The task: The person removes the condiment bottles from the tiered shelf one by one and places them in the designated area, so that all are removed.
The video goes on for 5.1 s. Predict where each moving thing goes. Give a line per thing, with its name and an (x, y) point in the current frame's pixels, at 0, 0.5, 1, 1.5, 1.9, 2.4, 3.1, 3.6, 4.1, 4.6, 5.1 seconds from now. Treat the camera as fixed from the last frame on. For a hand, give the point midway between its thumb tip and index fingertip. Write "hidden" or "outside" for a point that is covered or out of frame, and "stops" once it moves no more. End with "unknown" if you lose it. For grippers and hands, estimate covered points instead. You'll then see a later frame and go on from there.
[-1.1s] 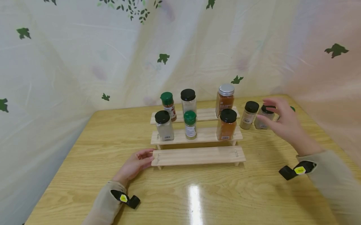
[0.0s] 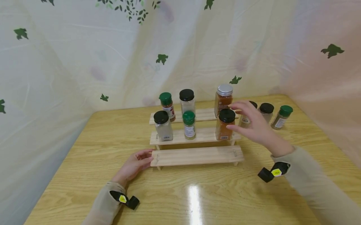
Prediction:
black-lidded jar of orange spice: (225, 125) (225, 125) (225, 125) (225, 125) (226, 125) (226, 126) (241, 126) (251, 126) (255, 131) stops
right hand: (229, 117) (224, 122) (223, 123) (224, 122) (226, 121) (227, 122) (241, 122) (253, 122) (257, 127) stops

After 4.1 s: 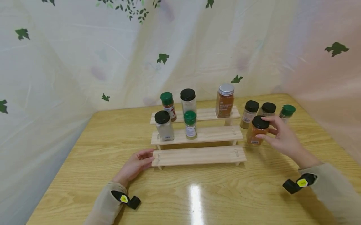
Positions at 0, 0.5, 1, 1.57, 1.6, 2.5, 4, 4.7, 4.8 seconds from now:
right hand: (259, 127) (260, 129) (257, 128) (256, 126) (256, 126) (259, 122) (214, 119) (194, 121) (193, 122)

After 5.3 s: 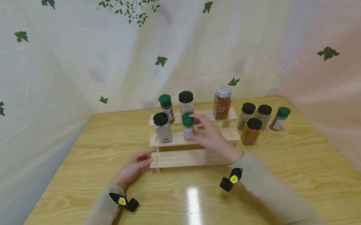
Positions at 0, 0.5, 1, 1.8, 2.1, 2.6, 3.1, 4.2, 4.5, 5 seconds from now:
green-capped white-label bottle of pale spice: (188, 127) (189, 127) (189, 127) (191, 128) (195, 130) (202, 133) (215, 139) (259, 140) (268, 139) (271, 133)
right hand: (189, 126) (188, 125) (188, 125) (192, 126) (195, 128) (203, 131) (217, 135) (262, 137) (270, 136) (274, 129)

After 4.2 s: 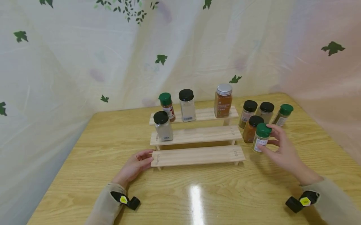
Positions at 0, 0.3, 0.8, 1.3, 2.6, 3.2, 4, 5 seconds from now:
green-capped white-label bottle of pale spice: (261, 139) (270, 138) (273, 131) (272, 128) stops
right hand: (264, 136) (272, 134) (276, 127) (275, 124) (273, 124) (277, 117) (269, 109) (206, 118)

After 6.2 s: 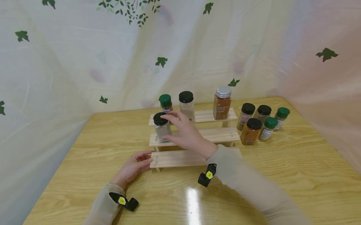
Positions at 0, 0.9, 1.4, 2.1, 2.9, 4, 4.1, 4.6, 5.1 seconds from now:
black-lidded square jar of off-white powder: (162, 128) (162, 130) (163, 132) (168, 137) (192, 147) (239, 147) (244, 147) (270, 147) (285, 140)
right hand: (163, 127) (161, 128) (162, 130) (168, 135) (193, 145) (241, 145) (246, 145) (272, 144) (287, 134)

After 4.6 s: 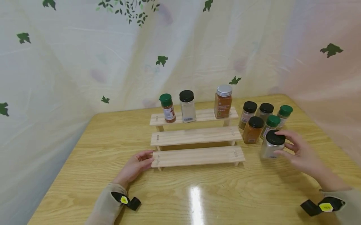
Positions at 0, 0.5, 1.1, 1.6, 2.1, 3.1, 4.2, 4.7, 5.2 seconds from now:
black-lidded square jar of off-white powder: (272, 146) (288, 139) (289, 132) (288, 129) stops
right hand: (274, 142) (289, 133) (292, 126) (292, 124) (292, 123) (292, 114) (234, 98) (222, 98) (222, 99)

